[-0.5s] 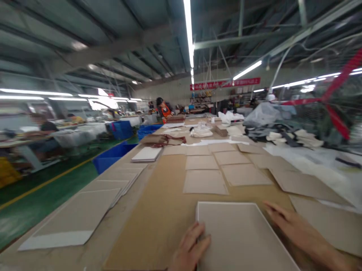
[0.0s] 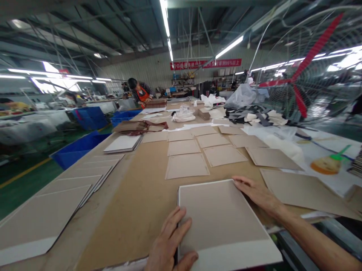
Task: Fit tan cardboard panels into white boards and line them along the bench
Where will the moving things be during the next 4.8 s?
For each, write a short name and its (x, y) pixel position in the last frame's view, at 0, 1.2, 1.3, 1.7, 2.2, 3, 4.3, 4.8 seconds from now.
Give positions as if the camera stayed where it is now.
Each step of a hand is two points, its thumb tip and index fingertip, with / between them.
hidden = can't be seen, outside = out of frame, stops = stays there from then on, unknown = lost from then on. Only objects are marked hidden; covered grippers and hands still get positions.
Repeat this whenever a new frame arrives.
white board with fitted tan panel: (221, 221) (118, 240) (102, 243) (37, 252) (15, 252) stops
tan cardboard panel: (187, 166) (187, 166) (187, 166) (187, 166) (187, 166) (188, 167) (185, 165) (167, 163)
left hand: (190, 250)/(191, 222) outside outside outside (64, 205)/(66, 200) (171, 177)/(170, 174) unknown

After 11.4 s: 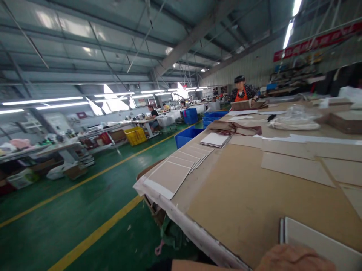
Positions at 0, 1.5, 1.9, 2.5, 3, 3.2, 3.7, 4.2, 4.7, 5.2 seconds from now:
white board: hidden (167, 188) (166, 185) (164, 180) stops
tan cardboard panel: (245, 141) (245, 141) (245, 141) (245, 141) (245, 141) (245, 141) (241, 141) (234, 149) stops
tan cardboard panel: (295, 167) (295, 167) (295, 167) (295, 167) (292, 166) (284, 182) stops

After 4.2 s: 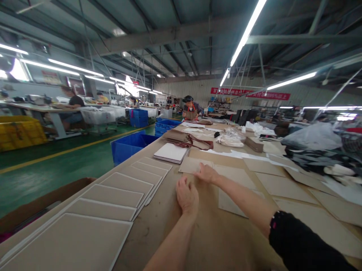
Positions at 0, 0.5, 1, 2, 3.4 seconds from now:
tan cardboard panel: (235, 176) (235, 176) (235, 176) (230, 166) (242, 171)
left hand: (190, 184)/(190, 178) (202, 188)/(200, 179) (212, 181)/(206, 172) (211, 180)/(203, 173) (216, 182)/(212, 182)
right hand: (196, 172)/(199, 167) (216, 181)/(213, 173) (218, 186)/(214, 179) (207, 168)/(207, 165) (238, 180)/(239, 179)

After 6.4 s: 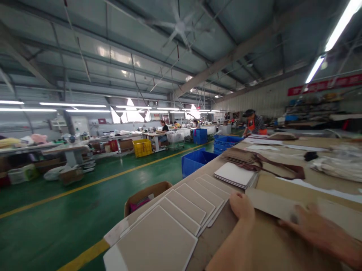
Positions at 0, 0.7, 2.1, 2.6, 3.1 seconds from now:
right hand: (281, 218)/(293, 220) (279, 210)/(280, 213) unknown

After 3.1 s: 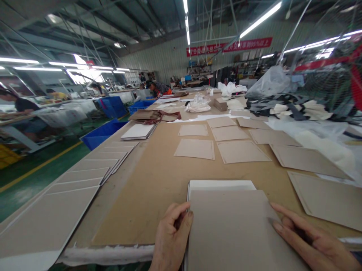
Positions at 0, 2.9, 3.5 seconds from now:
tan cardboard panel: (238, 233) (226, 215) (231, 207)
white board: (222, 185) (222, 185) (235, 221)
left hand: (191, 213)/(193, 206) (193, 201)/(200, 193) (209, 228)/(207, 204)
right hand: (273, 221)/(266, 205) (261, 213)/(239, 197) (260, 187)/(250, 181)

